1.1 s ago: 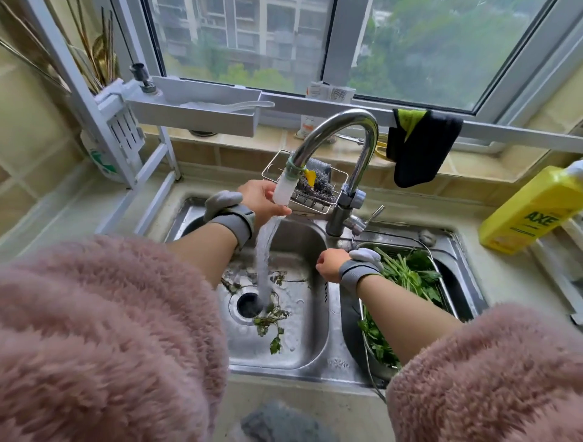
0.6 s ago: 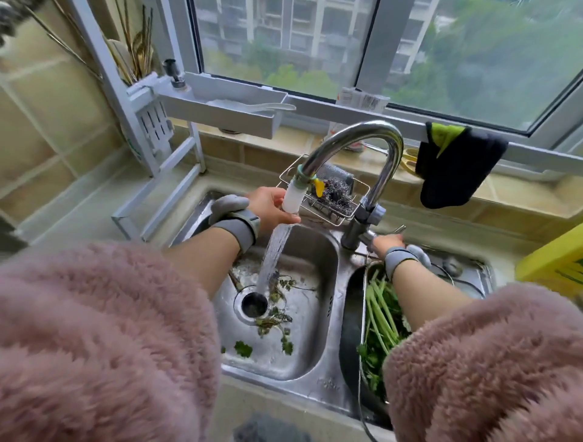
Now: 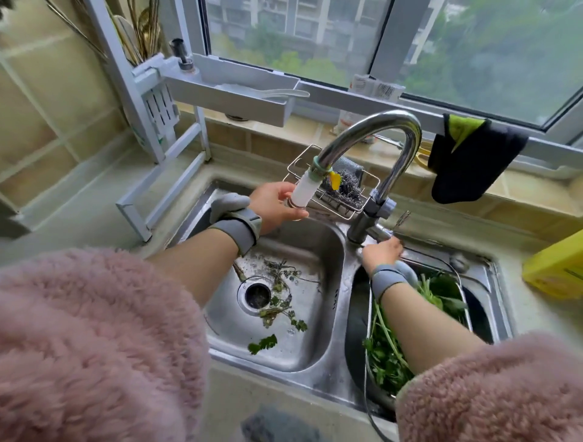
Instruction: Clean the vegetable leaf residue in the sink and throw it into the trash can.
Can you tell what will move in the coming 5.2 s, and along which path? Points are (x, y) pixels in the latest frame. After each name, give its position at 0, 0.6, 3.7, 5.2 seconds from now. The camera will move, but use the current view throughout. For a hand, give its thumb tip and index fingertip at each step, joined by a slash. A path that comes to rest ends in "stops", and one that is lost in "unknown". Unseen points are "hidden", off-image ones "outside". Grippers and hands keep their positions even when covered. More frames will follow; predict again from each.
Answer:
vegetable leaf scraps: (276, 305) (276, 305) (260, 306) (262, 285)
left hand: (308, 215)/(306, 196) (224, 277)/(225, 258) (250, 308)/(245, 300) (246, 284)/(245, 284)
right hand: (373, 250)/(389, 240) (293, 304)/(286, 312) (272, 293)/(281, 293) (264, 286)/(272, 279)

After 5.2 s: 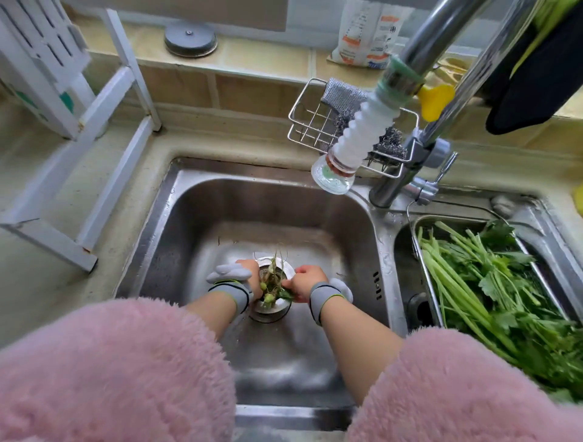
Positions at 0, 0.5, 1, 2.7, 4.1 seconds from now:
vegetable leaf scraps: (271, 284) (277, 311) outside hidden hidden
round metal sink strainer: (271, 285) (278, 311) outside outside (269, 339)
left hand: (253, 289)/(251, 290) (259, 321)/(241, 308) outside outside (141, 395)/(137, 431)
right hand: (276, 286)/(283, 274) (299, 303)/(299, 302) outside outside (308, 331)/(313, 349)

